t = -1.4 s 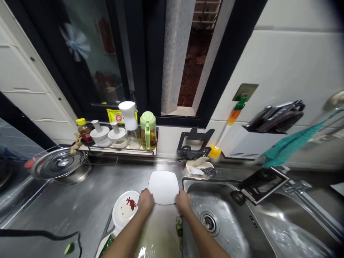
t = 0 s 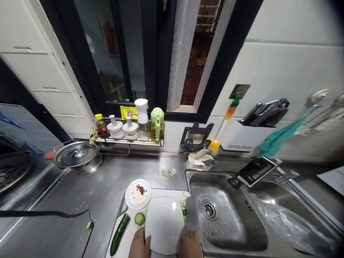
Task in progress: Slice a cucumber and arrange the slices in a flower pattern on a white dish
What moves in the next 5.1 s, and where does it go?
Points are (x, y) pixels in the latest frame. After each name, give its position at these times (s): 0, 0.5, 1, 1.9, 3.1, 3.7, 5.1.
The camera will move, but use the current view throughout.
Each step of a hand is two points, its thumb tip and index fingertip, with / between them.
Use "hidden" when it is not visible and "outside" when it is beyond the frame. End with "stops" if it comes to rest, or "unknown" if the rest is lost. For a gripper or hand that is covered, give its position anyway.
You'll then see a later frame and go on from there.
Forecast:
thin cucumber slice: (140, 218) (140, 218) (140, 218) (140, 218) (139, 218) (143, 217) (164, 202)
left hand: (146, 235)/(147, 228) (143, 228)/(145, 231) (135, 220)/(139, 220) (136, 219)/(137, 220) (136, 225)/(138, 222) (139, 212)/(139, 221) (162, 197)/(164, 200)
right hand: (186, 239)/(181, 233) (178, 247)/(175, 232) (179, 250)/(173, 236) (178, 250)/(173, 239) (141, 216)/(140, 217) (150, 217)/(148, 218) (169, 206)/(165, 206)

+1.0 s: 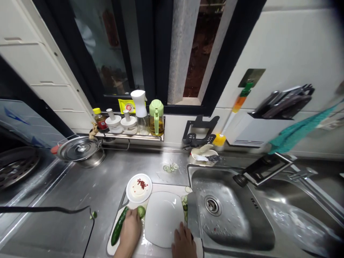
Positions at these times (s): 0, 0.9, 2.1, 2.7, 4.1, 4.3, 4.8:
thin cucumber slice: (141, 211) (141, 212) (139, 212) (143, 211) (165, 198) stops
left hand: (136, 213)/(139, 213) (137, 212)/(138, 213) (137, 218)/(139, 215) (140, 206)/(140, 215) (163, 192)/(165, 195) (163, 192)/(165, 193) (159, 202)/(166, 197)
right hand: (179, 245)/(174, 230) (178, 244)/(174, 233) (141, 210)/(141, 211) (150, 212)/(148, 212) (170, 201)/(166, 201) (170, 204)/(166, 202) (168, 214)/(165, 204)

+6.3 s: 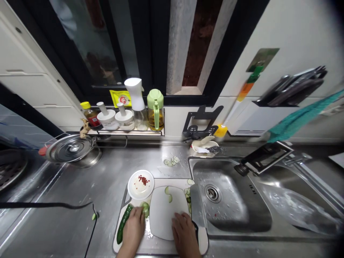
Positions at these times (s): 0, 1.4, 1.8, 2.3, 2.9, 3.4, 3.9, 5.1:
thin cucumber slice: (145, 209) (166, 213) (168, 208) (168, 198) stops
left hand: (141, 212)/(144, 209) (165, 205)/(166, 214) (167, 205)/(164, 203) (162, 198)/(163, 199) (161, 196)/(163, 196) (161, 196)/(163, 195) (152, 195)/(154, 195) (146, 216)/(145, 221)
right hand: (177, 226)/(172, 220) (168, 213)/(166, 216) (174, 209)/(173, 213) (175, 194)/(172, 195) (173, 189)/(172, 192) (173, 190)/(172, 191) (177, 192)/(176, 195) (168, 222)/(164, 219)

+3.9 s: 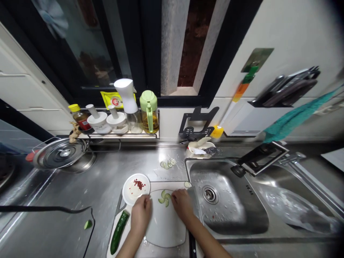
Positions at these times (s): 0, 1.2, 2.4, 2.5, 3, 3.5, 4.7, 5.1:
thin cucumber slice: hidden (143, 220) (169, 227) (170, 226) (175, 218) stops
left hand: (148, 200)/(150, 199) (141, 223)/(140, 228) (169, 220)/(165, 218) (169, 221)/(165, 220) (168, 219)/(170, 221) (168, 218)/(169, 216) stops
right hand: (174, 196)/(172, 199) (164, 228)/(160, 225) (174, 225)/(173, 228) (175, 225)/(174, 228) (182, 212)/(178, 213) (181, 209)/(180, 212) (183, 231)/(175, 215) (182, 231)/(176, 215)

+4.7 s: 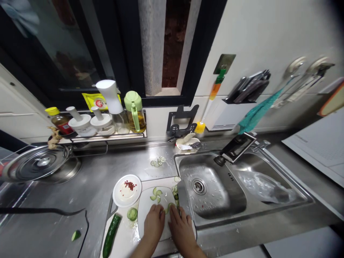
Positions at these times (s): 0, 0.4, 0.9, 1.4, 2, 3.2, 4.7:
thin cucumber slice: hidden hidden (133, 212) (133, 213) (149, 217) (167, 208) (169, 206)
left hand: (161, 210)/(164, 212) (159, 211)/(162, 211) (128, 215)/(131, 212) (127, 213)/(131, 213) (149, 216)/(146, 219) (162, 207)/(163, 207) (164, 203)/(165, 203)
right hand: (175, 222)/(167, 208) (174, 222)/(168, 209) (167, 229)/(163, 217) (165, 232)/(160, 220) (154, 215)/(152, 214) (175, 217)/(172, 218) (173, 211)/(171, 213)

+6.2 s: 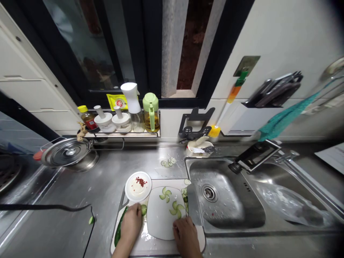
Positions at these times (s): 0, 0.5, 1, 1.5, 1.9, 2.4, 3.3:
thin cucumber slice: (144, 209) (156, 214) (162, 214) (166, 216) (165, 223) (165, 225) (165, 225)
left hand: (138, 209)/(140, 212) (155, 212)/(155, 213) (162, 204)/(161, 214) (165, 212)/(164, 209) (161, 219)/(163, 218) (161, 217)/(163, 219) (161, 220)/(163, 224)
right hand: (177, 227)/(174, 229) (162, 214)/(159, 211) (167, 215)/(166, 218) (170, 221)/(168, 224) (175, 228)/(169, 224) (172, 230)/(169, 224) (169, 242)/(165, 237)

